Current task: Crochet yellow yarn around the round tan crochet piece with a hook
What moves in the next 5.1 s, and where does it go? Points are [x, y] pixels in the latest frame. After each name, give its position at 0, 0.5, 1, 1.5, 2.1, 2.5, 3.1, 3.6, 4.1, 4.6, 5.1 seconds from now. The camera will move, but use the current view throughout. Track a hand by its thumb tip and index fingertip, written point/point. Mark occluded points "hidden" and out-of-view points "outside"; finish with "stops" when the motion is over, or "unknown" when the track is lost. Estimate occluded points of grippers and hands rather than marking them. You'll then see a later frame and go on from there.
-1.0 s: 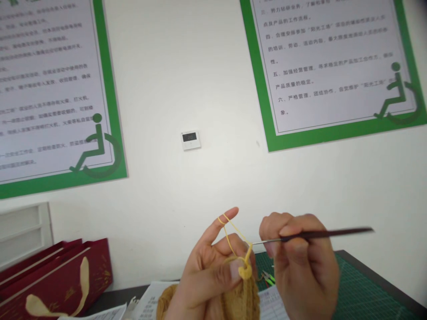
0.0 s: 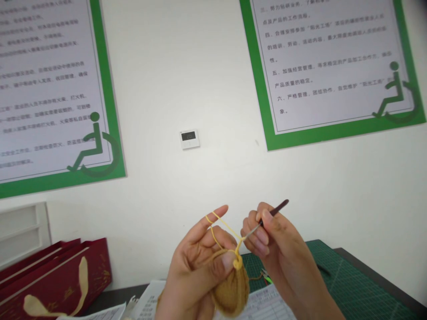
crochet hook with dark red handle: [265, 220] [300, 272] [285, 221] [281, 269] [273, 223] [310, 258] [267, 228] [273, 220] [285, 226] [287, 227] [270, 220]
round tan crochet piece with yellow yarn: [231, 285] [245, 290] [226, 294] [245, 290] [239, 291] [242, 298] [237, 291] [231, 283] [225, 277] [227, 279] [226, 283]
left hand: [241, 254]/[226, 207] [255, 263]/[238, 208] [235, 274]/[239, 217] [252, 260]/[232, 208] [249, 264]/[234, 211] [252, 289]/[251, 219] [252, 263]/[234, 240] [242, 253]/[220, 201] [247, 237]/[215, 202] [248, 239]/[219, 203] [249, 243]/[222, 204]
right hand: [262, 209]/[267, 233] [256, 248]/[260, 243] [289, 214]/[283, 235] [252, 245]/[247, 249] [260, 219]/[262, 234] [282, 246]/[279, 246] [253, 230]/[249, 236] [261, 220]/[256, 226] [259, 226]/[257, 230] [261, 227]/[258, 231] [264, 218]/[256, 227]

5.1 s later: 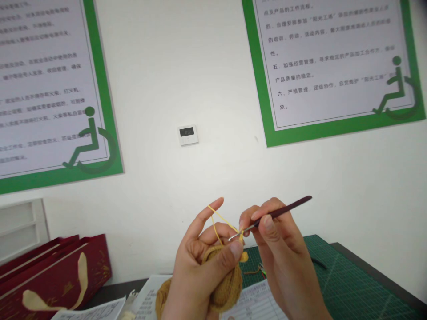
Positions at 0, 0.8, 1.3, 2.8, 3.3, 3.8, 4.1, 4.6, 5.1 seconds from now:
crochet hook with dark red handle: [270, 216] [291, 216] [314, 232] [258, 218] [271, 229] [267, 262] [291, 227] [268, 222] [278, 213]
round tan crochet piece with yellow yarn: [224, 279] [221, 285] [221, 285] [219, 278] [221, 272] [231, 288] [223, 286] [224, 278] [220, 278]
left hand: [248, 239]/[220, 200] [249, 243]/[224, 203] [251, 245]/[222, 203] [243, 236]/[222, 205] [238, 231]/[211, 201] [246, 242]/[226, 205] [242, 248]/[231, 206] [244, 235]/[224, 209] [242, 235]/[225, 211]
right hand: [264, 214]/[255, 223] [286, 220]/[274, 224] [289, 235]/[277, 235] [254, 207]/[255, 234] [249, 228]/[245, 230] [246, 247]/[238, 256] [279, 230]/[270, 233] [251, 228]/[248, 229] [271, 216]/[265, 221]

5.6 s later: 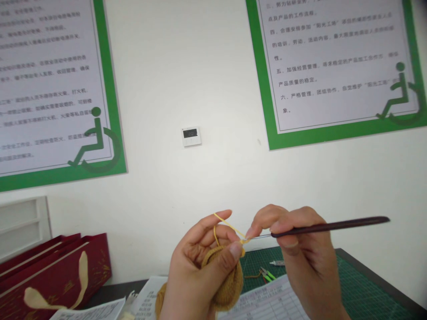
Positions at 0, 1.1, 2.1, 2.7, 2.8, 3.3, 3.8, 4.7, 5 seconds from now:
crochet hook with dark red handle: [311, 228] [280, 216] [263, 264] [275, 224] [289, 228] [276, 224] [275, 225] [321, 257] [314, 268]
round tan crochet piece with yellow yarn: [225, 279] [222, 276] [231, 282] [225, 291] [223, 292] [223, 295] [226, 282] [226, 282] [229, 287]
left hand: [247, 238]/[229, 214] [242, 236]/[225, 209] [249, 240]/[226, 211] [251, 258]/[238, 223] [250, 256]/[238, 222] [254, 265]/[239, 230] [248, 243]/[232, 223] [249, 243]/[235, 225] [251, 245]/[234, 222]
right hand: [282, 233]/[276, 232] [274, 209]/[265, 225] [244, 246]/[237, 262] [279, 218]/[267, 234] [282, 228]/[270, 235] [276, 218]/[266, 236] [261, 228]/[261, 228] [281, 251]/[275, 248] [272, 255]/[272, 247]

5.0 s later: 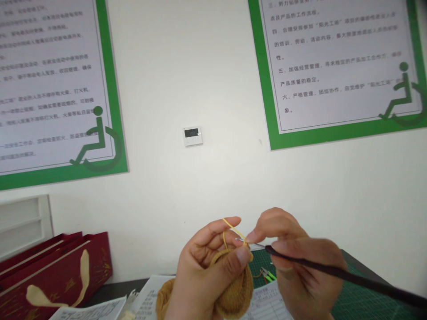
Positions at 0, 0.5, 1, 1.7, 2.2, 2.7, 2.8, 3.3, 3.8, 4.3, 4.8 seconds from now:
crochet hook with dark red handle: [320, 268] [322, 268] [257, 221] [263, 221] [277, 266] [302, 228] [289, 223] [274, 223] [290, 215] [315, 279] [284, 269]
round tan crochet piece with yellow yarn: [234, 286] [228, 275] [231, 271] [230, 267] [232, 275] [232, 287] [230, 289] [237, 274] [233, 272] [232, 271] [237, 276]
left hand: [255, 245]/[237, 221] [246, 236]/[227, 210] [254, 235]/[236, 215] [240, 232]/[230, 223] [246, 233]/[223, 211] [252, 252]/[238, 226] [253, 253]/[239, 235] [252, 237]/[235, 219] [251, 237]/[236, 222] [247, 236]/[235, 220] [248, 238]/[232, 217]
right hand: [276, 255]/[277, 246] [276, 246]/[269, 247] [252, 213]/[255, 235] [255, 213]/[258, 233] [249, 251]/[246, 260] [296, 229]/[285, 232] [292, 217]/[282, 234] [258, 226]/[260, 228] [280, 218]/[276, 221] [273, 258]/[271, 273] [251, 251]/[253, 249]

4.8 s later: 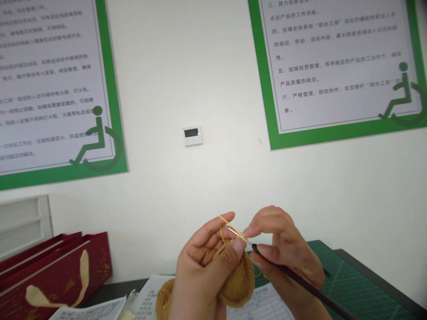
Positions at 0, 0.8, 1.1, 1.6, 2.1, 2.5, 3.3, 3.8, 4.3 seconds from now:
crochet hook with dark red handle: [284, 269] [257, 221] [260, 220] [284, 242] [317, 238] [271, 228] [293, 216] [326, 245] [322, 270]
round tan crochet piece with yellow yarn: [236, 276] [234, 270] [239, 271] [237, 271] [235, 289] [236, 272] [232, 272] stops
left hand: [248, 238]/[231, 217] [253, 237]/[242, 223] [251, 234]/[239, 217] [249, 233]/[228, 214] [252, 251]/[242, 227] [252, 237]/[235, 219] [249, 239]/[237, 222] [251, 239]/[238, 222] [247, 237]/[236, 219]
right hand: [251, 251]/[252, 249] [253, 212]/[256, 235] [255, 211]/[258, 232] [256, 235]/[260, 242] [297, 239]/[290, 238] [247, 230]/[254, 232] [275, 223]/[273, 224] [280, 246]/[275, 246] [268, 254]/[269, 266]

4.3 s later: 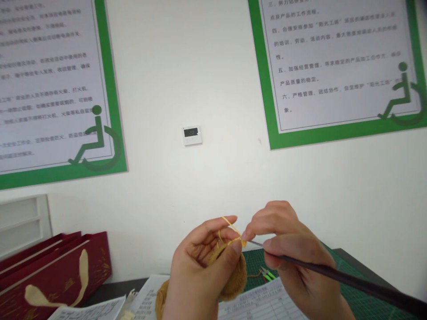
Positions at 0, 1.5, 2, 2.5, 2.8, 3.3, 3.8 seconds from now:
crochet hook with dark red handle: [320, 269] [256, 218] [263, 221] [278, 274] [289, 225] [272, 225] [283, 216]
round tan crochet piece with yellow yarn: [230, 272] [228, 260] [237, 270] [245, 285] [241, 288] [241, 273] [235, 276]
left hand: [246, 237]/[234, 219] [247, 233]/[234, 217] [246, 232]/[230, 214] [261, 255]/[245, 219] [253, 259]/[240, 228] [248, 238]/[232, 216] [246, 241]/[235, 221]
right hand: [266, 254]/[267, 265] [253, 210]/[255, 232] [252, 216]/[255, 232] [264, 259]/[259, 270] [288, 222]/[279, 236] [252, 227]/[253, 228] [270, 221]/[267, 221]

